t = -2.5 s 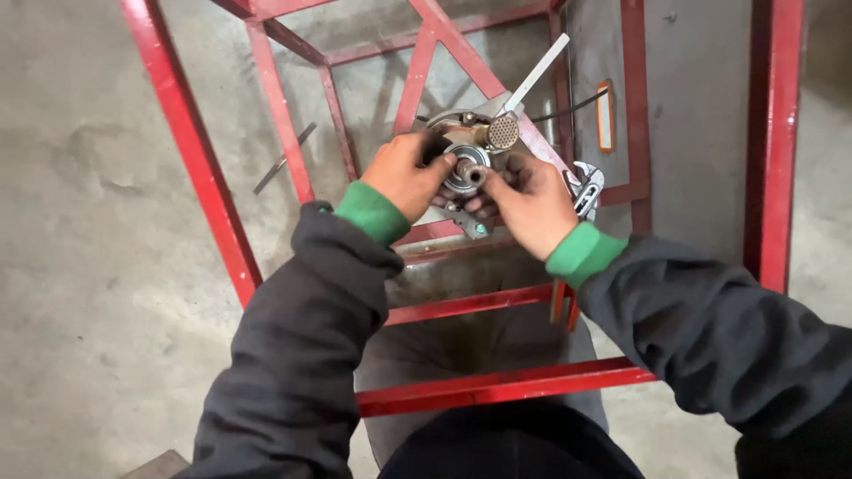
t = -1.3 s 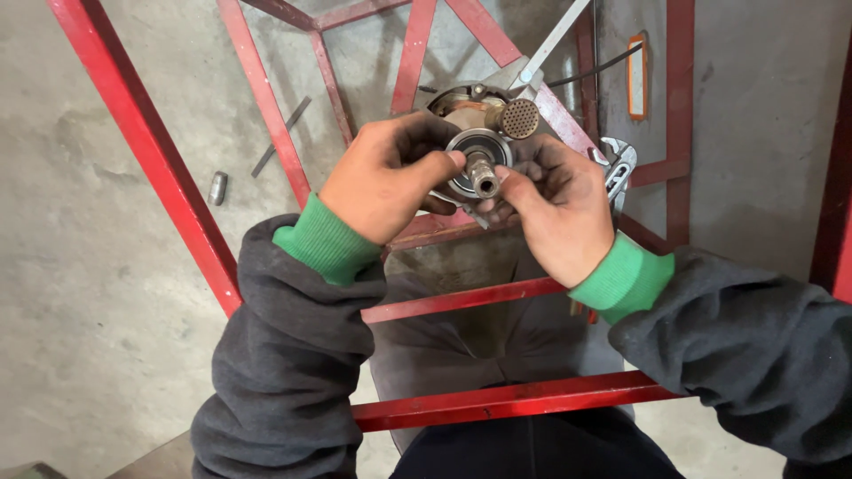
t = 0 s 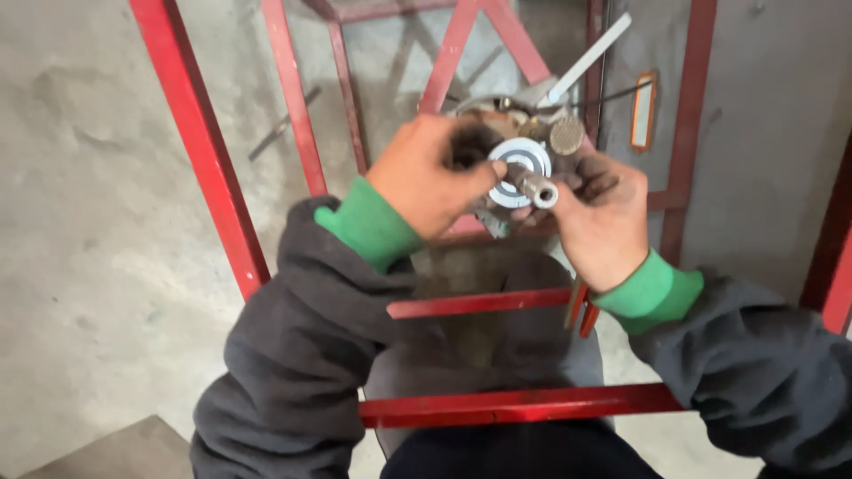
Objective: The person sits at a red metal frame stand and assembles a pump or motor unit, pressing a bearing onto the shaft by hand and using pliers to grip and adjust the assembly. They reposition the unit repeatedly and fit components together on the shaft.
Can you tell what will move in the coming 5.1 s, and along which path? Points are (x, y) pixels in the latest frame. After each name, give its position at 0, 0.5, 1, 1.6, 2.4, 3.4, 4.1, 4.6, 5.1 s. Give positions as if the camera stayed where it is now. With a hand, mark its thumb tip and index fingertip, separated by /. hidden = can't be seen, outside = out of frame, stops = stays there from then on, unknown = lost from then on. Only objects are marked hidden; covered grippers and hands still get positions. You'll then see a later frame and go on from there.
left hand: (501, 169)/(504, 145) (500, 166)/(500, 143) (493, 157)/(493, 145) (496, 155)/(495, 164) (500, 186)/(513, 173) (505, 200)/(509, 179) (499, 184)/(525, 154) (499, 189)/(502, 172) (501, 184)/(514, 158)
right hand: (534, 173)/(529, 157) (540, 170)/(530, 157) (554, 178)/(531, 122) (532, 167)/(515, 163) (539, 185)/(521, 162) (541, 177)/(524, 163) (543, 184)/(520, 153) (537, 181)/(518, 171) outside/(812, 430)

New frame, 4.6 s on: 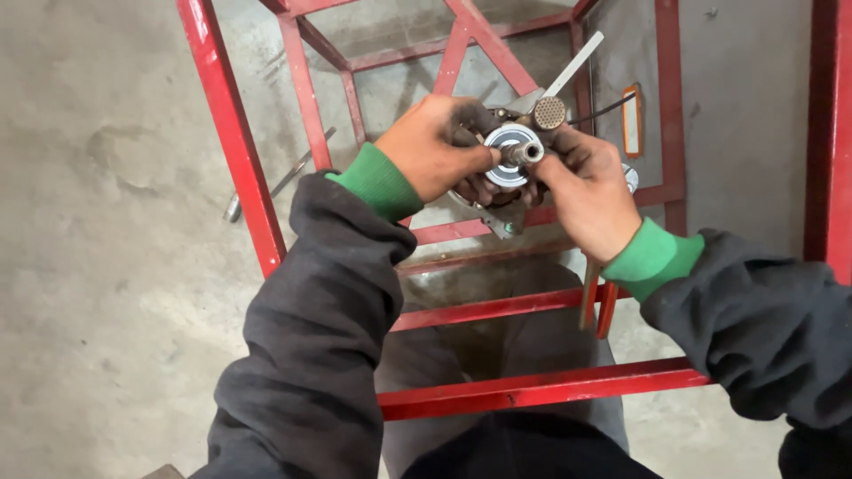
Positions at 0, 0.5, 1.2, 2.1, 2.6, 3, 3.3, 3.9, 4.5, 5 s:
round metal ball bearing: (511, 154) (524, 154) (524, 161) (517, 154) (525, 133) (537, 123) (550, 104) (567, 118) (556, 120) (564, 138)
red-handled groove-joint pliers: (599, 282) (599, 282) (623, 251) (569, 244) (547, 237) (562, 233) (553, 229) (573, 229) (569, 230) (566, 250)
left hand: (499, 156)/(501, 147) (500, 151)/(510, 135) (503, 162)/(530, 131) (504, 159)/(533, 121) (500, 145)/(529, 106) (506, 139)/(536, 103) (502, 131)/(526, 110) (495, 144)/(506, 124) (487, 147)/(498, 125) (439, 175)/(449, 144)
right hand: (531, 157)/(515, 151) (843, 403)/(798, 354) (593, 290)/(641, 266) (593, 281)/(593, 246) (564, 296)/(556, 241) (594, 289)/(573, 228) (585, 281)/(562, 228) (603, 269)/(559, 227) (614, 282)/(557, 283) (585, 292)/(577, 307)

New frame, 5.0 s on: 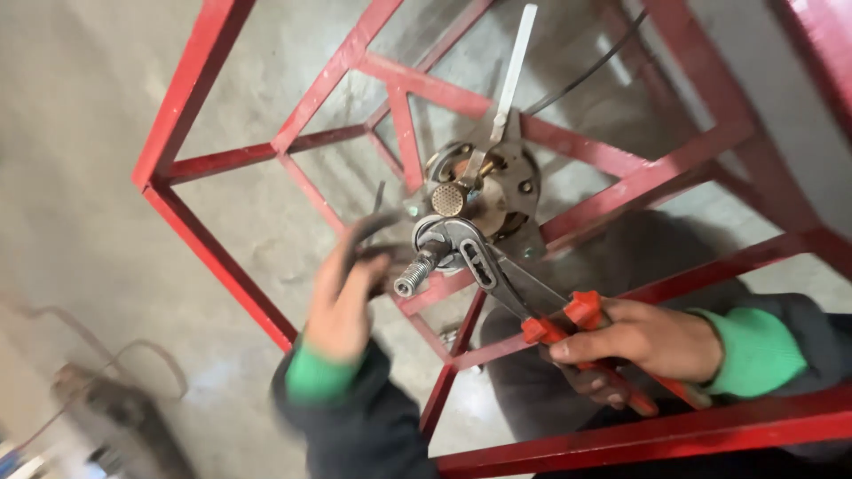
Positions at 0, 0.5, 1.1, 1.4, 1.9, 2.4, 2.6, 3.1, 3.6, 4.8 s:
red-handled groove-joint pliers: (532, 303) (637, 241) (647, 266) (651, 268) (652, 276) (669, 268) (681, 274) (686, 262) (707, 258) (742, 229)
steel ratchet wrench with socket: hidden (419, 326) (417, 336) (442, 326) (514, 295) (523, 269) (501, 268) (482, 281) (512, 382) hidden
left hand: (371, 273)/(385, 228) (427, 335)/(402, 334) (444, 378)/(447, 374) unknown
right hand: (562, 349)/(567, 359) (590, 320)/(607, 339) (566, 350)/(581, 369) (581, 359)/(596, 377) (590, 372)/(603, 393) (599, 368)/(620, 388) (609, 363)/(628, 383) (623, 364)/(637, 378) (649, 362)/(603, 336) (760, 335)/(684, 284)

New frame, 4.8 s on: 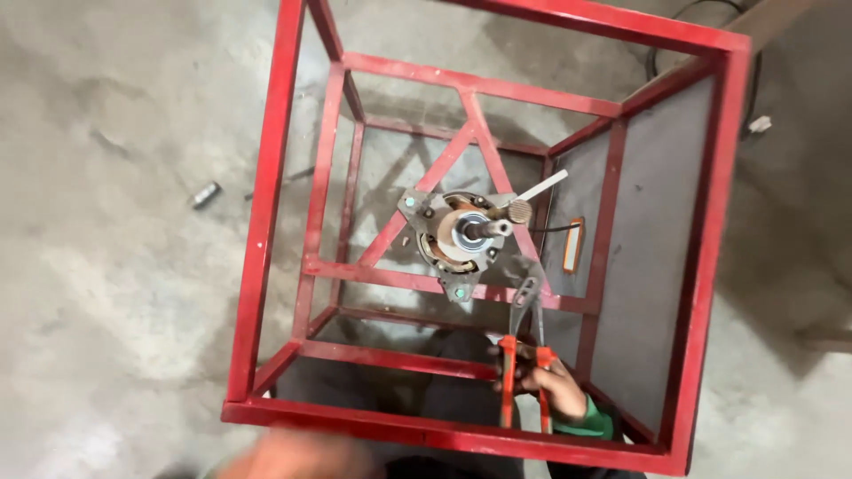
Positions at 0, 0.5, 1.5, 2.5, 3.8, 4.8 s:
round metal ball bearing: (471, 232) (496, 244) (482, 235) (486, 227) stops
left hand: (379, 450)/(384, 416) (482, 250)/(504, 212) (475, 217)/(491, 202) (481, 207)/(493, 202) (483, 214)/(491, 200) (485, 217)/(496, 208)
right hand: (530, 379)/(499, 350) (525, 358)/(555, 342) (503, 244)/(495, 241) (507, 238)/(498, 232) (506, 234)/(498, 231) (503, 233)/(499, 220)

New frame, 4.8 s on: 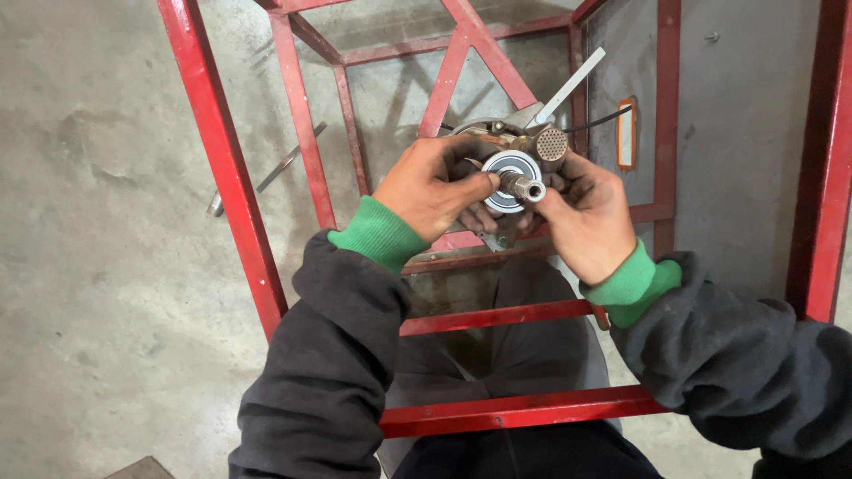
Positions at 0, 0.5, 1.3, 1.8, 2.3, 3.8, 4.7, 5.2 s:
right hand: (530, 182)/(521, 162) (527, 190)/(527, 145) (539, 183)/(530, 165) (535, 185)/(526, 150) (532, 186)/(524, 152) (523, 197)/(521, 153) (523, 204)/(517, 159) (524, 202)/(516, 161)

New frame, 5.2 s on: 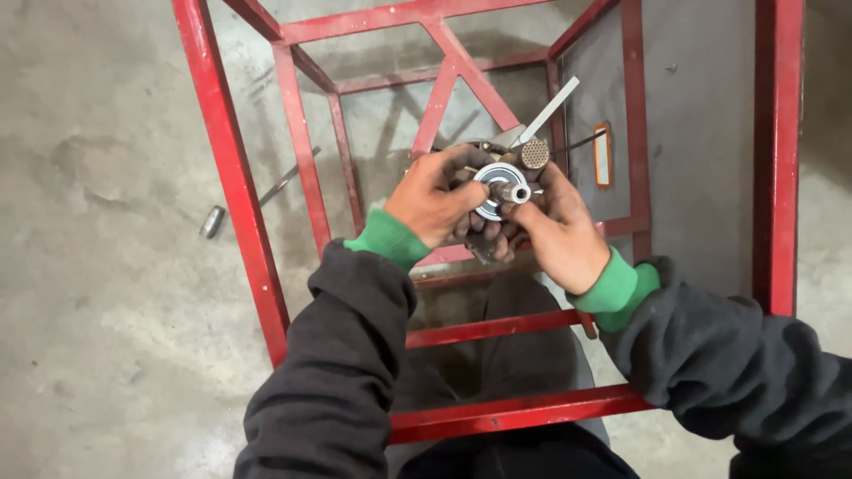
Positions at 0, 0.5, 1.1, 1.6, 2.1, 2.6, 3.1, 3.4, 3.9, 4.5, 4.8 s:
left hand: (483, 187)/(503, 170) (489, 190)/(509, 174) (493, 198)/(497, 180) (492, 190)/(514, 170) (491, 194)/(510, 171) (491, 178)/(516, 162) (490, 177)/(510, 170) (497, 183)/(520, 166) stops
right hand: (513, 202)/(505, 167) (517, 196)/(506, 169) (523, 202)/(518, 187) (523, 200)/(512, 170) (519, 201)/(509, 169) (524, 192)/(513, 174) (527, 192)/(523, 186) (531, 194)/(522, 190) (527, 197)/(523, 178) stops

